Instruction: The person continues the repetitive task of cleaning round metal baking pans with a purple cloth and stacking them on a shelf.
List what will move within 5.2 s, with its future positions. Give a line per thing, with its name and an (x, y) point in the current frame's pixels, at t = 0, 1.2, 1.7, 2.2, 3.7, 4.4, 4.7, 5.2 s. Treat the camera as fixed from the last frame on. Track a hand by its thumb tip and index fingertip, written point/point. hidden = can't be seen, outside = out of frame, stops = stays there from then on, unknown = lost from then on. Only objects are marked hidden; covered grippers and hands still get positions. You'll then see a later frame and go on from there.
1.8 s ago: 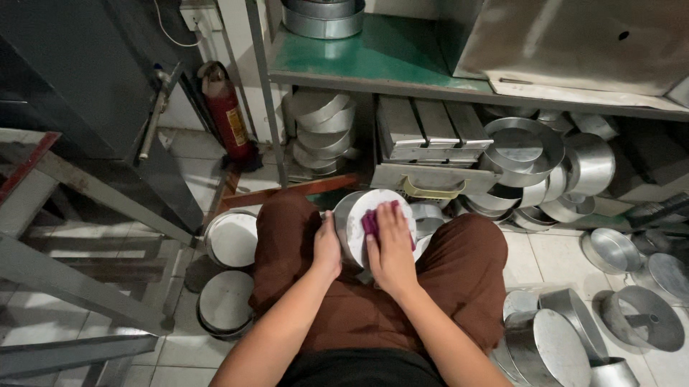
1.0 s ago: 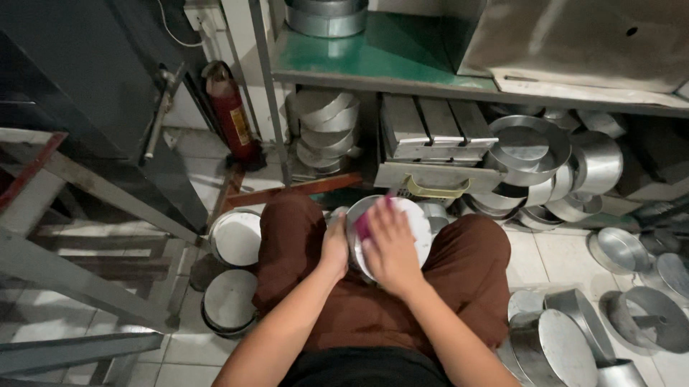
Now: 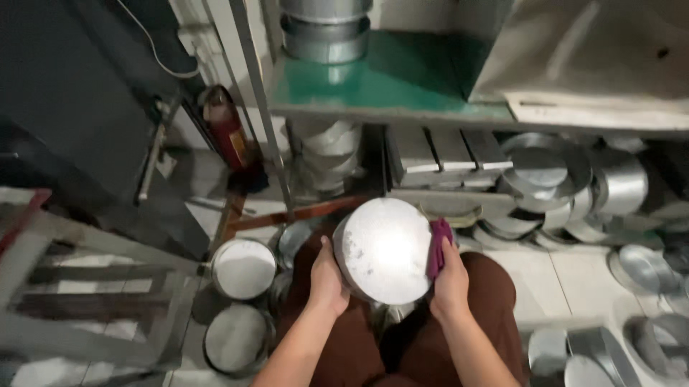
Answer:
round aluminium baking pan: (385, 252) outside outside outside hidden hidden hidden hidden
purple cloth: (439, 245) outside outside outside (455, 286) (456, 234) (451, 239) (482, 228)
left hand: (323, 236)/(339, 238) outside outside outside (369, 288)/(369, 269) (352, 281)/(347, 276) (351, 273)/(342, 268) (383, 299)/(380, 290)
right hand: (445, 240)/(449, 234) outside outside outside (467, 287)/(457, 289) (460, 226)/(458, 227) (454, 228)/(454, 230) (486, 223)/(487, 224)

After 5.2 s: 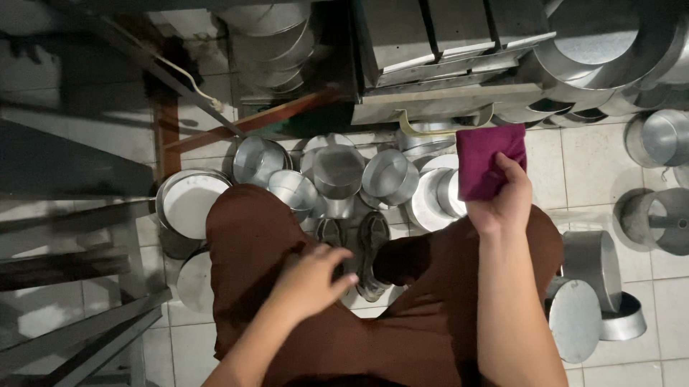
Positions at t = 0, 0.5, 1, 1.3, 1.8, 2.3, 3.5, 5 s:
purple cloth: (490, 161) (529, 179) (534, 173) (527, 176) (516, 172) (523, 168) (510, 162) (408, 99)
round aluminium baking pan: (430, 203) (430, 203) (430, 203) (430, 203) (435, 208) (424, 208) (404, 200) (365, 129)
left hand: (353, 278)/(350, 258) (421, 288)/(415, 275) (427, 216)/(407, 216) (419, 218)/(393, 220) (427, 222)/(407, 223) (411, 219)/(394, 228) (371, 199)/(363, 193) (329, 126)/(323, 130)
right hand: (498, 156)/(498, 154) (539, 173)/(539, 169) (550, 167)/(547, 167) (543, 169)/(540, 168) (524, 167)/(530, 159) (541, 160)/(537, 160) (520, 167)/(527, 147) (402, 128)/(417, 81)

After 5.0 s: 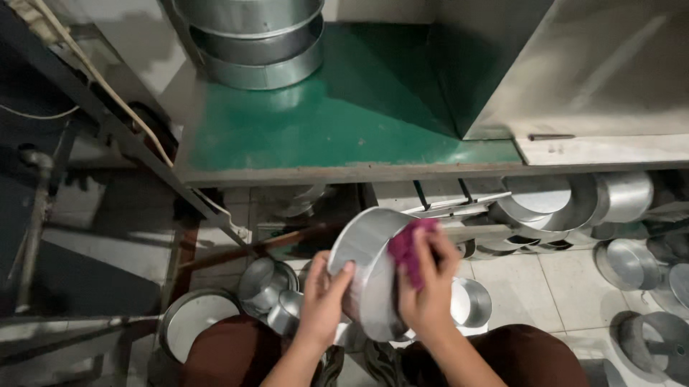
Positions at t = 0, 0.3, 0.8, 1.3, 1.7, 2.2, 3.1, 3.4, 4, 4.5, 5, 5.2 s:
purple cloth: (410, 247) (395, 268) (409, 259) (393, 261) (366, 289) (386, 273) (434, 287) (453, 252) (441, 265) (465, 247) (420, 286) (421, 301)
round aluminium baking pan: (379, 271) (379, 274) (384, 277) (387, 276) (374, 263) (360, 259) (377, 271) (376, 271) (381, 275) (386, 277) (386, 277) (381, 273)
left hand: (346, 263)/(340, 266) (326, 253)/(330, 271) (327, 252)/(337, 267) (323, 252)/(338, 262) (304, 246)/(328, 243) (299, 248)/(319, 253) (320, 250)/(331, 266) (318, 249)/(331, 265) (324, 251)/(335, 268) (325, 251)/(341, 267) (323, 252)/(337, 268) (318, 253)/(337, 252)
right hand: (407, 268)/(416, 236) (397, 294)/(402, 262) (396, 288)/(413, 255) (381, 296)/(397, 258) (366, 348)/(374, 284) (408, 289)/(399, 283) (444, 274)/(420, 262) (454, 263)/(464, 249) (447, 263)/(446, 248) (461, 276)/(465, 239) (415, 282)/(455, 242) (402, 288)/(428, 240)

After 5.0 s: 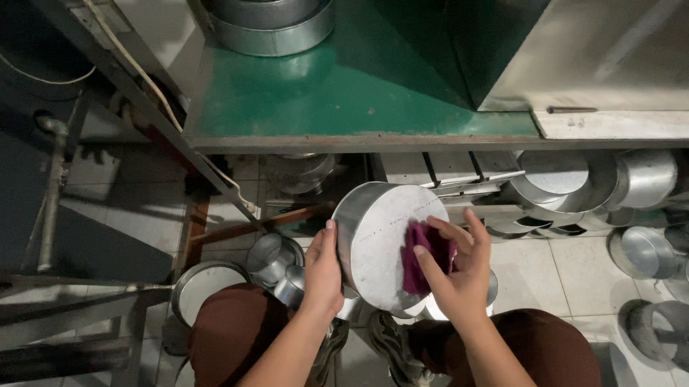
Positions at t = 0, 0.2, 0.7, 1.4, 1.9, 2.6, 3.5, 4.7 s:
purple cloth: (425, 256) (426, 271) (416, 273) (420, 257) (414, 255) (414, 254) (408, 238) (408, 240)
round aluminium baking pan: (391, 246) (387, 243) (429, 287) (422, 272) (419, 270) (416, 269) (412, 260) (404, 257)
left hand: (329, 222)/(343, 238) (324, 223)/(344, 224) (377, 248)/(385, 262) (364, 242)/(380, 251) (363, 243)/(378, 248) (359, 243)/(377, 251) (348, 234)/(372, 239) (344, 229)/(360, 245)
right hand: (420, 252)/(462, 212) (407, 258)/(435, 210) (427, 235)/(430, 202) (431, 254)/(434, 245) (418, 259)/(421, 238) (442, 254)/(420, 250) (397, 268)/(399, 229) (406, 265)/(405, 241)

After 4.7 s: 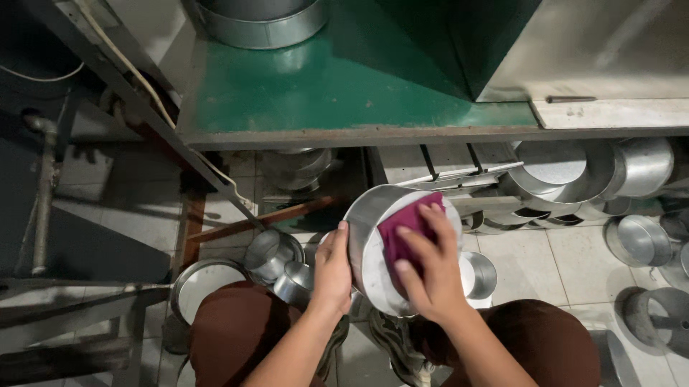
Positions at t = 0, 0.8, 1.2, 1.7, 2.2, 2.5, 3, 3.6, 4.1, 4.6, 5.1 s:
purple cloth: (407, 232) (393, 243) (373, 253) (368, 237) (376, 206) (401, 179) (401, 220) (422, 201) (411, 205) (408, 214) (383, 237)
round aluminium baking pan: (403, 249) (375, 232) (374, 225) (371, 223) (368, 237) (357, 227) (368, 224) (378, 237) (374, 236) (373, 244) (367, 239)
left hand: (342, 223)/(359, 238) (310, 213)/(335, 214) (306, 213)/(330, 215) (304, 214)/(331, 217) (304, 216)/(324, 235) (298, 214)/(323, 224) (299, 208)/(323, 208) (317, 218)/(340, 226) (313, 216)/(339, 222) (347, 236)/(334, 259) (341, 235)/(341, 255)
right hand: (406, 258)/(404, 233) (380, 276)/(387, 235) (357, 288)/(356, 252) (353, 270)/(357, 231) (356, 251)/(363, 208) (393, 201)/(407, 162) (384, 254)/(394, 216) (410, 226)/(428, 189) (398, 235)/(410, 197) (414, 239)/(403, 207) (370, 267)/(373, 236)

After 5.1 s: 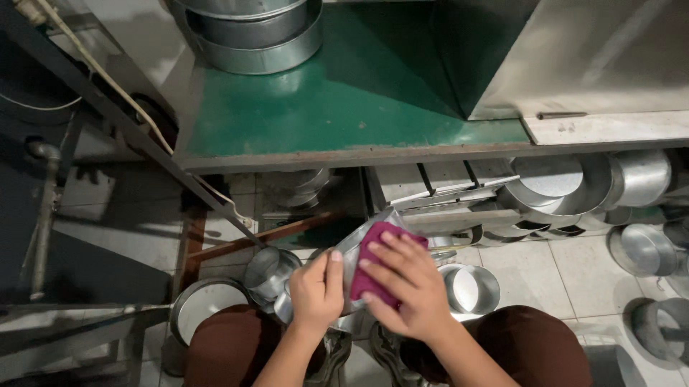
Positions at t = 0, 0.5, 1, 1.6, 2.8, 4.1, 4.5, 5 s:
purple cloth: (379, 259) (407, 232) (442, 240) (368, 275) (391, 258) (418, 246) (384, 250) (386, 249)
round aluminium baking pan: (364, 261) (370, 267) (386, 273) (362, 267) (347, 258) (373, 279) (352, 261) (354, 263)
left hand: (337, 258)/(338, 278) (338, 259)/(311, 285) (335, 259)/(339, 258) (346, 255)/(332, 281) (304, 245)/(297, 274) (350, 259)/(332, 267) (343, 247)/(318, 277) (333, 247)/(312, 278)
right hand: (367, 291)/(368, 259) (412, 242)/(405, 219) (445, 229)/(428, 224) (363, 292)/(363, 253) (385, 287)/(388, 246) (413, 248)/(405, 231) (379, 274)/(389, 230) (383, 275)/(384, 236)

